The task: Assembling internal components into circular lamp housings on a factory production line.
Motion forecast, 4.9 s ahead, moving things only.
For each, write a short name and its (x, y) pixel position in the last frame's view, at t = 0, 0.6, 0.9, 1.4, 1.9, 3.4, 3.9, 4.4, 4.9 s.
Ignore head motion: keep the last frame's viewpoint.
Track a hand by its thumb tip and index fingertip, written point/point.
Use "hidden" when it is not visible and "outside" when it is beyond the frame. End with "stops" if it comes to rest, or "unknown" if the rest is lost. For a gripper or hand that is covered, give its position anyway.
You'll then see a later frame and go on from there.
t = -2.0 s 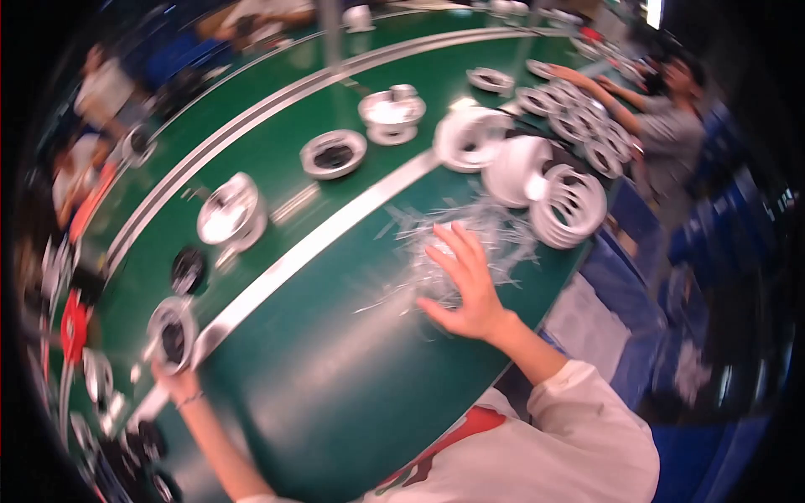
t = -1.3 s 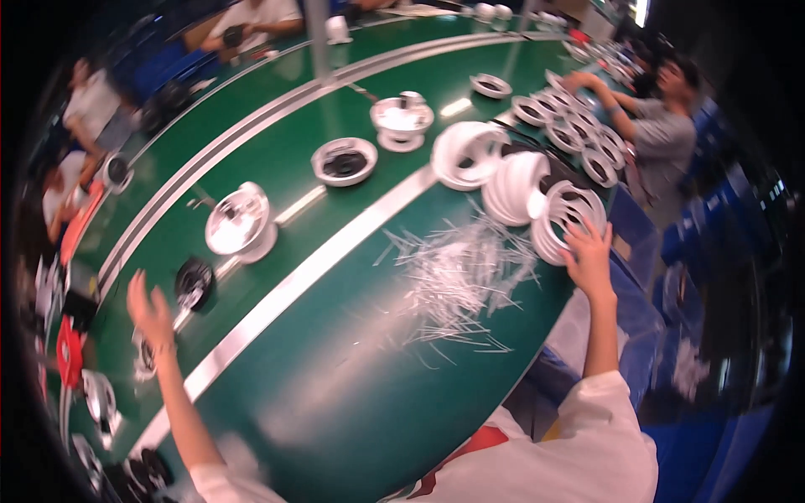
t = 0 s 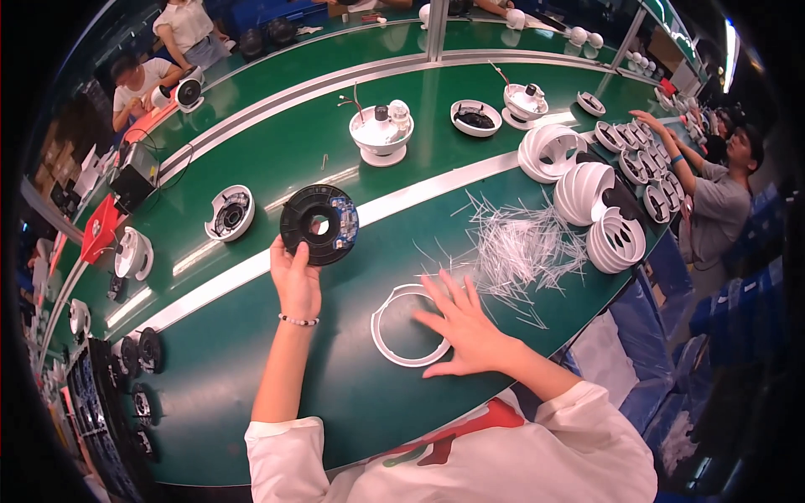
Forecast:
black disc with circuit board: (318, 225) (368, 258) (373, 277) (365, 288) (366, 298) (245, 194) (245, 182) stops
white housing ring: (411, 326) (399, 254) (377, 272) (364, 287) (365, 298) (245, 193) (246, 181) stops
black disc with circuit board: (117, 287) (117, 287) (117, 287) (117, 287) (117, 287) (117, 287) (117, 287) (117, 287) (131, 245)
white housing ring: (616, 240) (616, 240) (616, 240) (616, 240) (616, 240) (616, 240) (609, 240) (471, 260) (358, 343)
left hand: (303, 242)/(293, 227) (365, 275)/(342, 246) (312, 273)/(370, 255) (315, 263)/(365, 250) (340, 289)/(376, 265) (232, 211)/(230, 212) (217, 248)/(207, 233) (158, 249)/(149, 240) (165, 238)/(161, 244)
right hand: (432, 370)/(422, 324) (384, 292)/(438, 211) (373, 322)/(420, 220) (369, 336)/(377, 242) (368, 344)/(385, 251) (592, 286)/(607, 266) (597, 254)/(599, 248) (475, 316)/(466, 309) (378, 376)/(366, 376)

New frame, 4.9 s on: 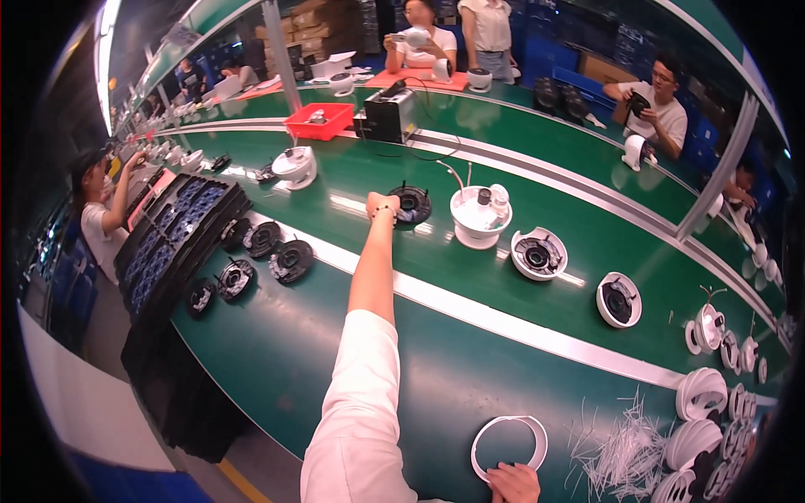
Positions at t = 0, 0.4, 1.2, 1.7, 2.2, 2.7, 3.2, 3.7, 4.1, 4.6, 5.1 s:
black disc with circuit board: (409, 205) (437, 301) (566, 374) (579, 428) (570, 434) (573, 430) (549, 349) (535, 268) stops
white housing ring: (509, 449) (517, 459) (596, 440) (588, 434) (571, 432) (574, 430) (549, 347) (535, 268) stops
black disc with circuit board: (292, 260) (292, 260) (292, 260) (292, 260) (292, 260) (292, 260) (292, 260) (292, 260) (290, 252) (409, 333) (452, 382)
white housing ring: (673, 489) (673, 489) (673, 489) (673, 489) (673, 489) (673, 489) (673, 489) (673, 486) (673, 490) (596, 453) (503, 448)
left hand: (392, 200)/(381, 199) (414, 308)/(426, 288) (525, 359)/(537, 339) (541, 418)/(570, 403) (544, 382)/(573, 395) (545, 398)/(568, 395) (515, 312)/(540, 314) (469, 231)/(459, 228) (294, 253)/(280, 237) (417, 342)/(405, 329) (467, 364)/(473, 340)
right hand: (500, 482)/(494, 477) (505, 489)/(505, 483) (575, 458)/(611, 418) (534, 451)/(611, 408) (510, 457)/(604, 405) (510, 449)/(599, 405) (575, 464)/(644, 443) (656, 479)/(670, 470) (675, 482)/(677, 483) (567, 484)/(567, 483) (478, 484)/(507, 445)

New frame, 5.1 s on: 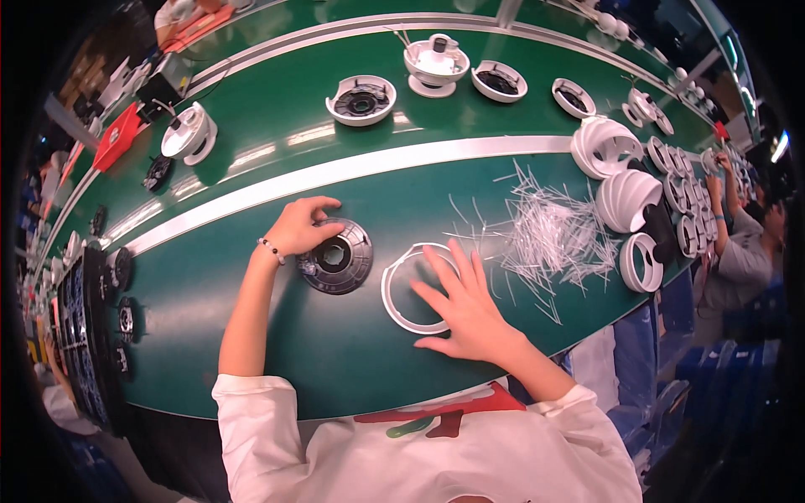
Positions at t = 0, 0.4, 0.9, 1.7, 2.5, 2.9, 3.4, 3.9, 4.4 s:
black disc with circuit board: (335, 255) (362, 229) (415, 228) (414, 242) (411, 242) (427, 155) (361, 113) (368, 100) (368, 100)
white housing ring: (421, 288) (427, 284) (461, 229) (417, 240) (413, 241) (425, 154) (361, 113) (368, 100) (368, 100)
black disc with circuit board: (157, 172) (157, 172) (157, 172) (157, 172) (157, 172) (157, 172) (157, 172) (157, 172) (254, 123)
white housing ring: (642, 263) (642, 263) (642, 263) (642, 263) (642, 263) (642, 263) (627, 258) (664, 251) (420, 253)
left hand: (337, 230)/(332, 206) (332, 206)/(343, 205) (412, 247)/(414, 219) (360, 206)/(410, 203) (375, 236)/(410, 214) (349, 152)/(372, 142) (348, 105)/(334, 107) (217, 124)/(200, 124) (260, 122)/(251, 121)
right hand: (425, 337)/(419, 284) (424, 330)/(434, 242) (434, 270)/(494, 203) (391, 297)/(454, 198) (384, 290)/(446, 200) (442, 271)/(507, 204) (607, 254)/(631, 242) (657, 254)/(657, 255) (431, 298)/(429, 293)

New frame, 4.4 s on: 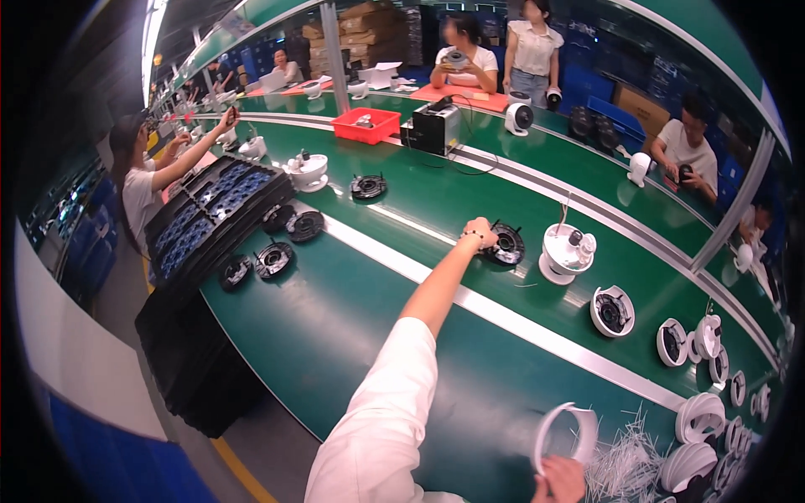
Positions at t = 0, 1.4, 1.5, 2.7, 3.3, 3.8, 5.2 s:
black disc with circuit board: (503, 244) (488, 365) (494, 373) (524, 352) (548, 387) (551, 402) (644, 318)
white housing ring: (566, 440) (544, 404) (542, 403) (546, 379) (538, 390) (541, 401) (644, 318)
left hand: (495, 238)/(487, 229) (496, 379)/(492, 338) (501, 388)/(498, 346) (491, 320)/(533, 336) (520, 344)/(545, 362) (525, 346)/(551, 372) (523, 225)/(520, 216)
right hand: (543, 472)/(547, 468) (532, 423)/(578, 388) (533, 422)/(576, 388) (505, 413)/(583, 372) (488, 423)/(571, 367) (496, 438)/(565, 368) outside

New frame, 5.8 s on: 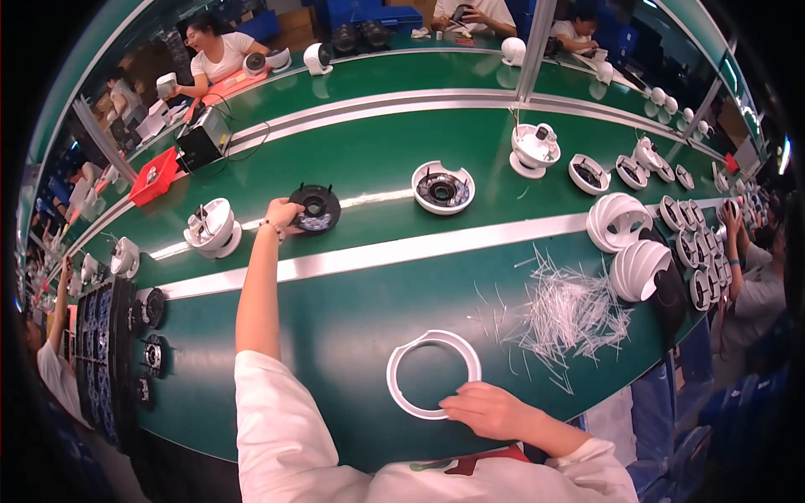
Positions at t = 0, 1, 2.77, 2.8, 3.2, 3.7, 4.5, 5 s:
black disc with circuit board: (313, 209) (433, 308) (424, 256) (412, 245) (388, 188) (407, 185) stops
white housing ring: (434, 375) (474, 305) (420, 250) (409, 240) (390, 187) (407, 185) stops
black disc with circuit board: (155, 355) (155, 355) (155, 355) (155, 355) (155, 355) (155, 355) (248, 317) (363, 327)
white housing ring: (645, 272) (645, 272) (645, 272) (645, 272) (645, 272) (636, 276) (640, 315) (433, 395)
left hand: (306, 207)/(298, 201) (420, 309)/(409, 276) (389, 235)/(413, 229) (377, 226)/(400, 220) (368, 182)/(356, 181) (178, 325)/(158, 314) (247, 350)/(243, 328) (362, 351)/(365, 329)
right hand: (463, 413)/(458, 406) (457, 336)/(511, 261) (490, 351)/(543, 298) (509, 352)/(557, 305) (624, 319)/(644, 304) (638, 288)/(650, 279) (599, 345)/(601, 340) (471, 414)/(463, 403)

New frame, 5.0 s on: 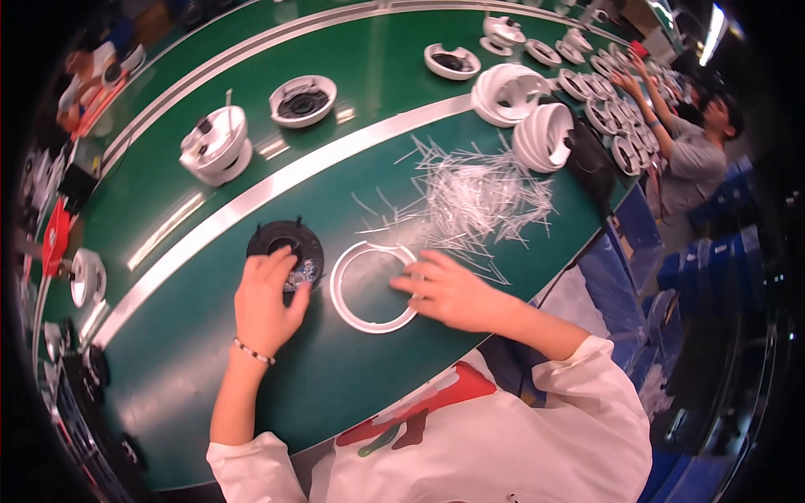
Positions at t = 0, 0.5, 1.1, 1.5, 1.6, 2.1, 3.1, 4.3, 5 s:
black disc with circuit board: (286, 255) (280, 267) (279, 241) (307, 260) (303, 271) (301, 281) (298, 282) (253, 133) (252, 119)
white housing ring: (375, 287) (346, 290) (335, 278) (307, 265) (300, 274) (294, 284) (287, 289) (252, 132) (252, 119)
left hand: (296, 284)/(290, 259) (282, 249)/(278, 218) (269, 253)/(264, 235) (259, 252)/(312, 231) (255, 249)/(309, 231) (259, 252)/(306, 235) (270, 256)/(309, 229) (239, 143)/(252, 157) (177, 269)/(159, 257)
right hand: (431, 310)/(419, 301) (375, 338)/(363, 255) (373, 313)/(379, 216) (330, 311)/(345, 198) (329, 322)/(334, 205) (322, 326)/(309, 219) (323, 317)/(311, 229) (450, 269)/(459, 240) (536, 135)/(543, 134)

